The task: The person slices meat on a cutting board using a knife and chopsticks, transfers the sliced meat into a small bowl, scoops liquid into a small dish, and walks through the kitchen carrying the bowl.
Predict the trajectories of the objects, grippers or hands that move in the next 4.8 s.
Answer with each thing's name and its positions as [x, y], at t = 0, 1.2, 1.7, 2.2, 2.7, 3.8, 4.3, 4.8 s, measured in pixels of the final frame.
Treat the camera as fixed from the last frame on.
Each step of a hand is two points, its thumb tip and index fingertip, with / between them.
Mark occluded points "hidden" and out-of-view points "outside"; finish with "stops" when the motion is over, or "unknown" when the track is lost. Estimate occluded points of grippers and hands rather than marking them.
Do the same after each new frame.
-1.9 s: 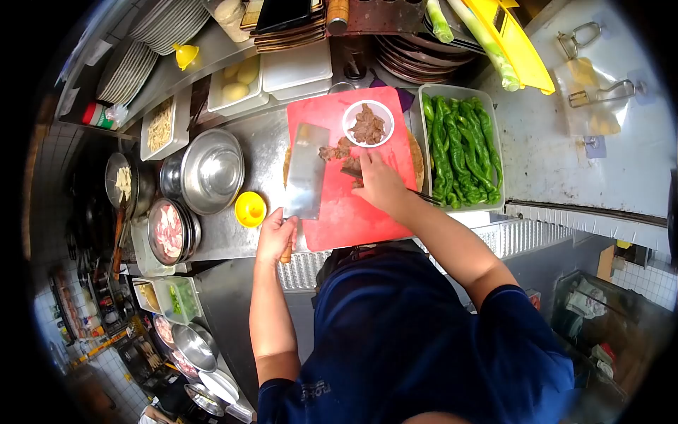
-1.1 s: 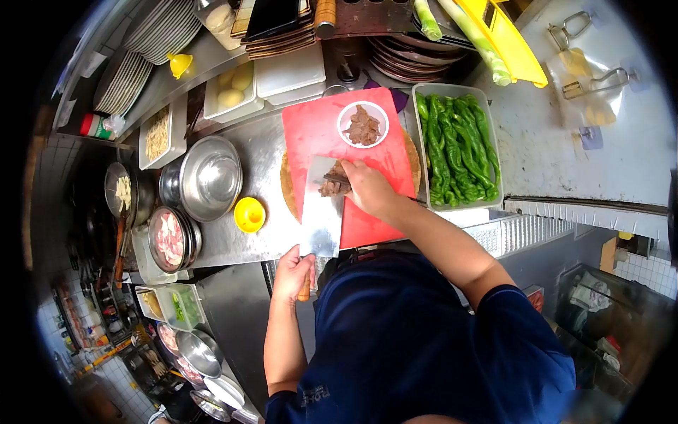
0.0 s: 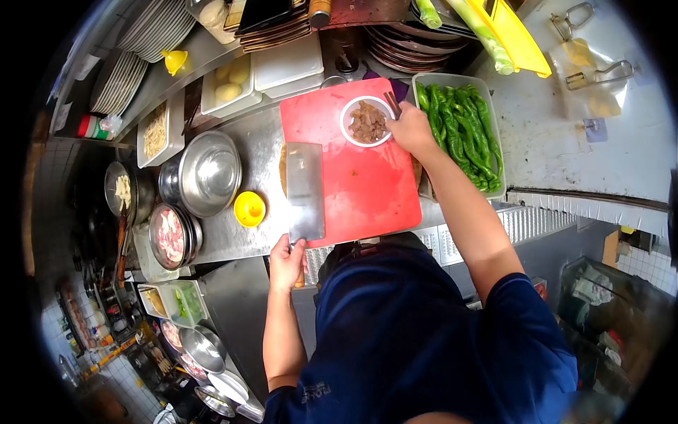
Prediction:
cleaver with wooden handle: [304, 197] [364, 243] [371, 233] [343, 144] [329, 147] stops
small white bowl: [368, 122] [423, 241] [431, 254] [418, 237] [328, 211] [268, 156] stops
pair of dark chopsticks: [396, 109] [433, 281] [443, 295] [433, 283] [369, 244] [404, 271] [430, 293] [435, 297]
left hand: [304, 239]/[303, 237] [332, 267]/[331, 267] [330, 273]/[330, 261] [320, 191]/[322, 168] [303, 220]/[304, 208] [264, 171]/[265, 164] [251, 229]/[243, 223] [250, 226]/[248, 215]
right hand: [387, 120]/[397, 114] [436, 252]/[443, 253] [446, 266]/[449, 266] [433, 258]/[437, 255] [352, 224]/[357, 215] [398, 246]/[391, 240] [428, 272]/[422, 265] [437, 278]/[430, 266]

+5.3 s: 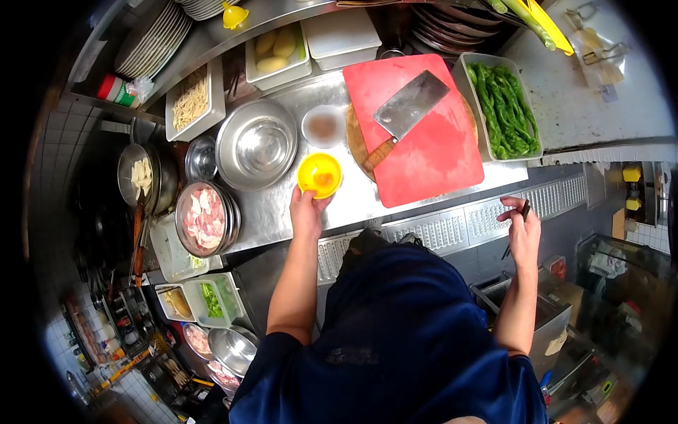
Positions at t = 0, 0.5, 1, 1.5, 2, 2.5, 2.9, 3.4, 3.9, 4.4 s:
small white bowl: [323, 127] [323, 127] [323, 127] [323, 127] [323, 127] [323, 127] [322, 126] [316, 101] [523, 148] [592, 272]
pair of dark chopsticks: [518, 228] [521, 231] [520, 238] [519, 233] [501, 191] [358, 85] [359, 87] [328, 69] [552, 188] [589, 303]
small yellow bowl: [319, 176] [322, 181] [323, 181] [322, 171] [346, 165] [293, 225] [285, 250] [292, 229] [427, 183] [577, 233]
left hand: [312, 190]/[309, 177] [310, 192]/[304, 184] [315, 193]/[312, 183] [311, 185]/[307, 171] [330, 177]/[330, 161] [286, 243]/[277, 227] [284, 269]/[275, 256] [285, 250]/[276, 232] [411, 192]/[406, 167] [578, 234]/[573, 221]
right hand: [516, 213]/[506, 205] [518, 221]/[509, 212] [518, 225]/[509, 214] [517, 222]/[509, 212] [491, 183]/[481, 171] [328, 93]/[330, 92] [318, 116]/[320, 112] [326, 79]/[326, 78] [544, 164]/[537, 147] [598, 286]/[597, 279]

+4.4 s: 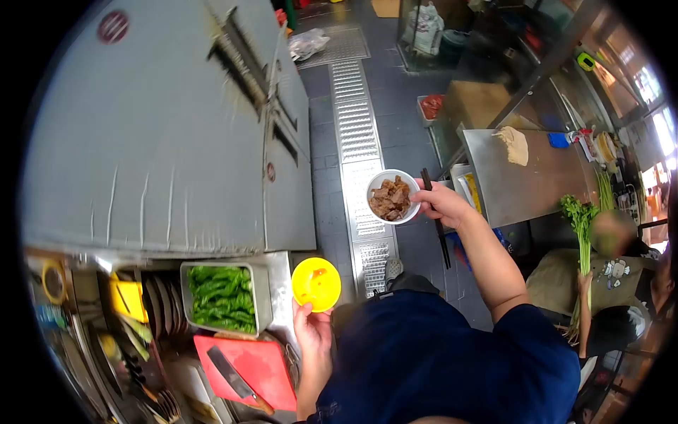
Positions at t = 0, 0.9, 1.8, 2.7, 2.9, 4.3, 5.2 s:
small white bowl: [394, 197] [420, 55] outside outside outside outside outside
pair of dark chopsticks: [436, 218] [432, 68] outside outside outside outside outside
small yellow bowl: [316, 284] [335, 47] outside [255, 1] [251, 7] [245, 18] [246, 21]
left hand: [308, 305]/[302, 286] [325, 49]/[327, 48] outside/[306, 2] outside/[252, 4] [252, 4]/[245, 9] [248, 18]/[241, 19] [239, 25]/[233, 29]
right hand: [415, 196]/[405, 190] [429, 51]/[427, 52] outside outside outside outside outside

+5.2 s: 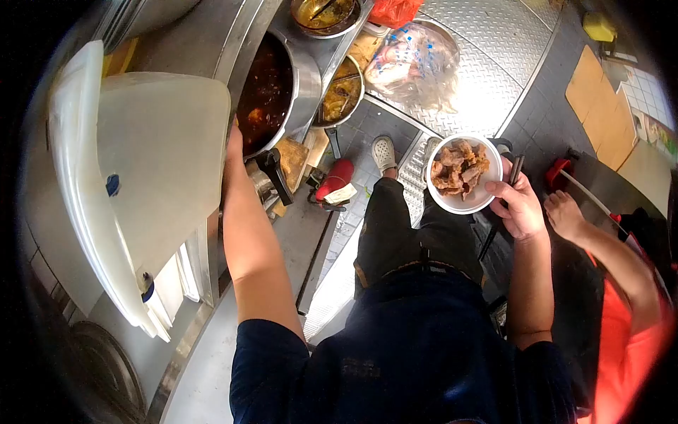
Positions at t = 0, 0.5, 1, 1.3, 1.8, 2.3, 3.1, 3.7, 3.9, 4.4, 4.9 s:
small white bowl: [464, 174] [459, 175] [443, 143] [378, 100] [354, 91] [358, 88] [399, 86] [417, 88] [421, 89] [430, 86] [434, 86]
pair of dark chopsticks: [502, 207] [496, 209] [485, 186] [429, 139] [407, 129] [409, 131] [443, 147] [452, 149] [455, 153] [462, 149] [469, 153]
small yellow bowl: [248, 102] [250, 105] [250, 102] [254, 110] [296, 100] [309, 90] [345, 77] [379, 75] [382, 76] [417, 77] [324, 86]
left hand: [232, 113]/[220, 114] [241, 97]/[235, 99] [235, 117]/[236, 115] [242, 130]/[244, 124] [282, 125]/[277, 110] [293, 116]/[290, 99] [329, 106]/[308, 76] [371, 102]/[336, 64] [377, 106]/[338, 62] [407, 118]/[390, 58] [315, 119]/[299, 98]
right hand: [490, 186]/[480, 162] [483, 186]/[477, 166] [472, 158]/[465, 139] [402, 110]/[399, 97] [369, 100]/[373, 76] [370, 97]/[377, 76] [412, 101]/[414, 71] [428, 103]/[430, 78] [431, 106]/[432, 81] [441, 102]/[440, 79] [455, 104]/[451, 82]

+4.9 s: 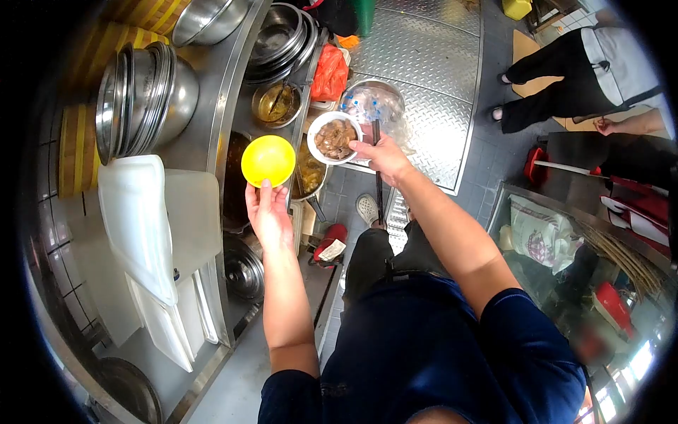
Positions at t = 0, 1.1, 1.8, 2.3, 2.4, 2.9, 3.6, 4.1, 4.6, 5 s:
small white bowl: [335, 138] [333, 139] [333, 138] [345, 135] [349, 133] [347, 122] [368, 130] [401, 94] [436, 58] [435, 64]
pair of dark chopsticks: [378, 173] [374, 176] [379, 180] [382, 184] [385, 184] [395, 182] [408, 180] [454, 136] [491, 90] [495, 83]
small yellow bowl: [268, 161] [237, 200] [237, 203] [241, 197] [244, 195] [241, 195] [247, 169] [197, 130] [195, 135] [195, 135]
left hand: [266, 182]/[257, 172] [238, 201]/[228, 201] [234, 203]/[225, 205] [234, 210]/[234, 205] [235, 212]/[237, 205] [229, 211]/[236, 202] [249, 194]/[245, 177] [205, 138]/[210, 131] [251, 126]/[248, 133] [425, 92]/[412, 70]
right hand: [349, 144]/[350, 130] [348, 149]/[352, 134] [356, 147]/[357, 133] [362, 148]/[364, 135] [367, 148]/[370, 139] [378, 142]/[383, 136] [392, 143]/[393, 125] [431, 104]/[423, 91] [465, 61]/[449, 51] [465, 62]/[444, 50]

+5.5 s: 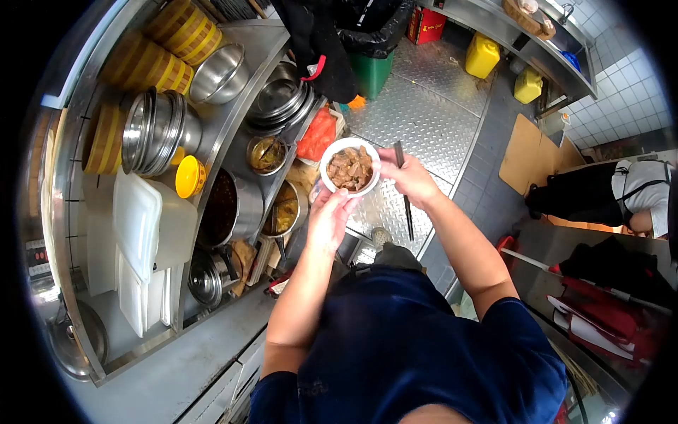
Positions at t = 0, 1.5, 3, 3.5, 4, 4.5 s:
small white bowl: [350, 167] [339, 168] [303, 219] [271, 280] [267, 343] [262, 373]
pair of dark chopsticks: [405, 190] [380, 155] [345, 201] [294, 285] [274, 359] [264, 353]
left hand: [343, 192]/[341, 174] [331, 191]/[332, 174] [301, 241]/[299, 226] [276, 299]/[272, 284] [274, 357]/[269, 345] [273, 385]/[267, 375]
right hand: [375, 165]/[373, 154] [389, 152]/[386, 147] [359, 192]/[351, 189] [301, 282]/[295, 279] [279, 357]/[274, 355] [261, 345]/[259, 343]

